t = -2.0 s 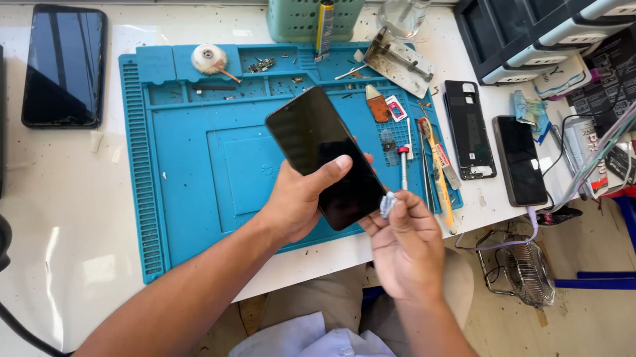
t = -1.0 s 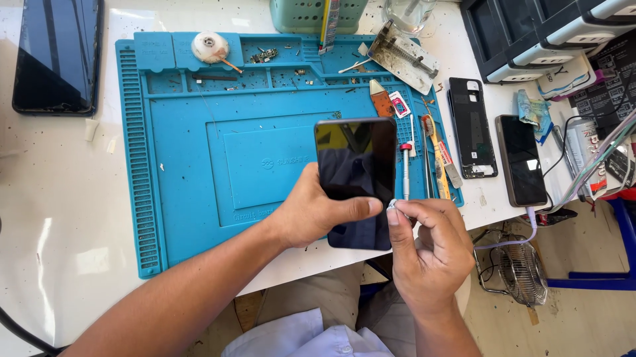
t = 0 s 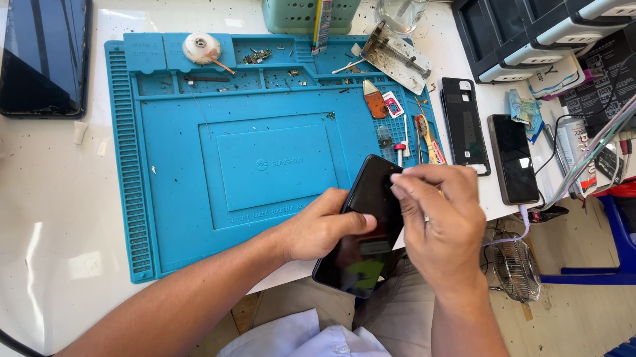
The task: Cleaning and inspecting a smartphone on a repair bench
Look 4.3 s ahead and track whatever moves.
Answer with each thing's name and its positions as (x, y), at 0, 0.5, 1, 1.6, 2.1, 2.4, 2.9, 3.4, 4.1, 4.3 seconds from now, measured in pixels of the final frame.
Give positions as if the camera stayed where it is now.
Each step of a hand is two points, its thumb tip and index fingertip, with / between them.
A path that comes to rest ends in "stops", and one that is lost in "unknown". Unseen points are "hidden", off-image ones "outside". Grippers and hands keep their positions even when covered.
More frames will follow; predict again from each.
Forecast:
black smartphone: (364, 226) (361, 204) (356, 192) (356, 188) (348, 162) (346, 165) (370, 170) (361, 163) (383, 187) (389, 190)
small crumpled white wipe: (396, 185) (385, 219) (410, 145) hidden hidden hidden hidden hidden hidden hidden
left hand: (372, 220)/(358, 232) (354, 187)/(334, 199) (360, 181)/(365, 189) (362, 188)/(368, 180) (355, 170)/(353, 142) (350, 177)/(349, 148) (381, 192)/(381, 158) (364, 184)/(362, 152) (375, 206)/(378, 179) (379, 207)/(389, 178)
right hand: (397, 183)/(395, 177) (391, 227)/(386, 217) (416, 149)/(415, 136) outside outside (597, 265)/(621, 267) outside (546, 224)/(545, 209) outside outside

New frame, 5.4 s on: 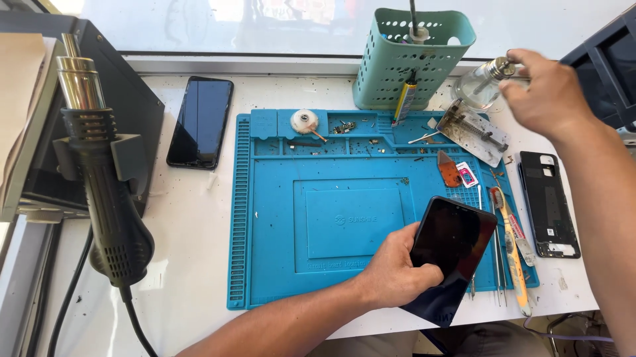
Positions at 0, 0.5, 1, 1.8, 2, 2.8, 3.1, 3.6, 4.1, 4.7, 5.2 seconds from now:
black smartphone: (448, 260) (448, 261) (445, 260) (441, 258) (440, 255) (431, 243) (437, 244) (446, 250) (506, 247) (494, 252) (442, 226)
left hand: (438, 273)/(449, 248) (441, 273)/(451, 244) (440, 272)/(448, 246) (435, 268)/(441, 247) (434, 266)/(438, 246) (433, 254)/(435, 228) (444, 244)/(440, 233) (398, 214)/(432, 244) (432, 236)/(454, 227) (453, 265)/(449, 223) (446, 264)/(440, 249)
right hand: (504, 84)/(511, 52) (550, 80)/(549, 126) (567, 143)/(555, 156) (551, 213)/(543, 204) (552, 218)/(533, 228) (519, 294)/(501, 299) (483, 299)/(465, 315) (476, 306)/(465, 308) (524, 312)/(508, 298) (508, 316)/(493, 303) (477, 329)/(478, 314)

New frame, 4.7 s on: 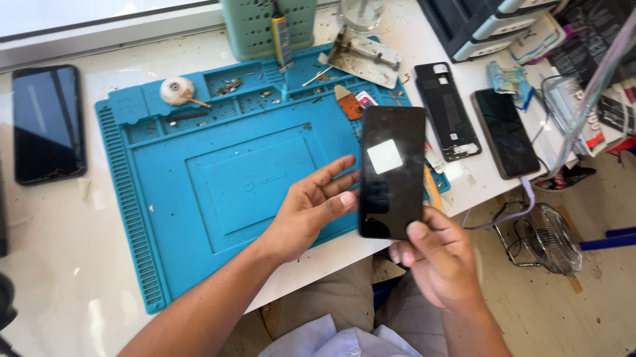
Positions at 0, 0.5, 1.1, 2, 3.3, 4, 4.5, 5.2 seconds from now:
black smartphone: (393, 173) (338, 162) (339, 164) (335, 156) (342, 168) (344, 170) (342, 168) (346, 172)
left hand: (350, 198)/(350, 157) (350, 198)/(344, 186) (349, 197)/(348, 174) (345, 194)/(338, 179) (345, 185)/(343, 191) (347, 185)/(334, 197) (343, 181)/(341, 189) (349, 186)/(345, 194)
right hand: (414, 228)/(402, 220) (390, 250)/(390, 235) (512, 252)/(533, 226) (502, 241)/(504, 240) (350, 257)/(346, 220) (360, 259)/(364, 243) (623, 131)/(614, 137) (578, 20)/(575, 22)

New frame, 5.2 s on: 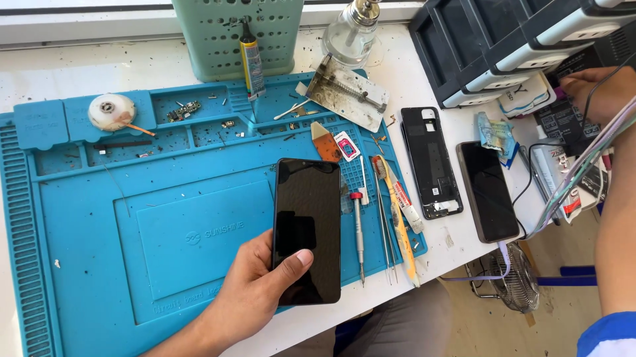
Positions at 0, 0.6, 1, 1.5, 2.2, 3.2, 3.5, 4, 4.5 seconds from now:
black smartphone: (307, 230) (306, 230) (304, 222) (293, 224) (296, 245) (302, 236) (297, 244) (300, 273) (246, 228)
left hand: (308, 250)/(304, 256) (307, 249)/(304, 253) (306, 244)/(304, 248) (293, 250)/(291, 253) (295, 276)/(293, 286) (292, 268)/(296, 269) (288, 255)/(290, 273) (278, 296)/(285, 315) (269, 256)/(258, 228)
right hand: (563, 78)/(560, 79) (571, 91)/(572, 96) (573, 89)/(570, 99) unknown

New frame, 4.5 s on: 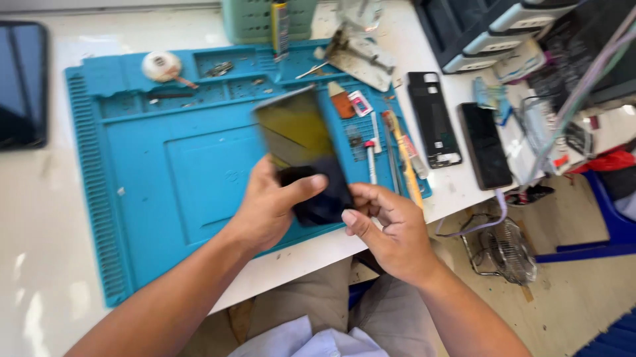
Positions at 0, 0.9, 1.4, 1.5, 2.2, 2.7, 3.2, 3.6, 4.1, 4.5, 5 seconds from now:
black smartphone: (303, 156) (316, 190) (316, 183) (317, 184) (322, 186) (325, 189) (321, 181) (322, 192) (330, 205) (333, 206) (330, 219)
left hand: (325, 175)/(315, 154) (334, 193)/(331, 177) (338, 185)/(338, 167) (339, 185)/(339, 164) (341, 187)/(340, 170) (345, 190)/(341, 171) (339, 187)/(334, 168) (334, 188)/(337, 170) (352, 220)/(346, 197) (351, 222)/(347, 198) (346, 227)/(330, 213)
right hand: (350, 213)/(349, 186) (557, 54)/(550, 55) (554, 55)/(559, 61) (556, 60)/(558, 62) (556, 63)/(550, 69) (575, 91)/(570, 98) (604, 166)/(590, 164) (385, 226)/(387, 184) (362, 223)/(380, 162) (360, 225)/(379, 162) (363, 242)/(376, 178)

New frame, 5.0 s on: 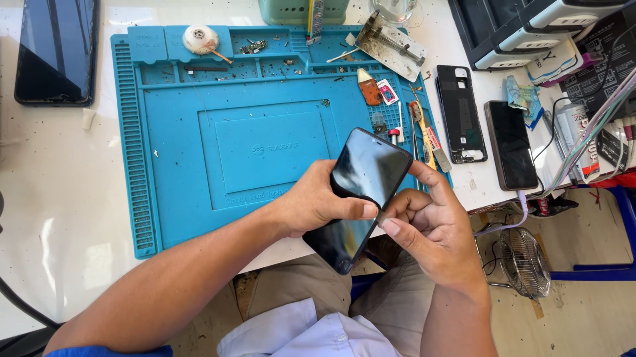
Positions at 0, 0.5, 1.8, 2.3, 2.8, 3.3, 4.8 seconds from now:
black smartphone: (358, 199) (355, 214) (350, 180) (342, 185) (350, 187) (354, 196) (351, 185)
left hand: (373, 209)/(358, 195) (378, 227)/(374, 208) (346, 151)/(352, 145) (342, 140)/(351, 143) (352, 143)/(346, 141) (355, 158)/(349, 151) (370, 153)/(368, 148)
right hand: (391, 225)/(409, 162) (374, 228)/(392, 166) (366, 218)/(379, 189) (483, 212)/(486, 192) (628, 83)/(625, 68) (597, 50)/(588, 51) unknown

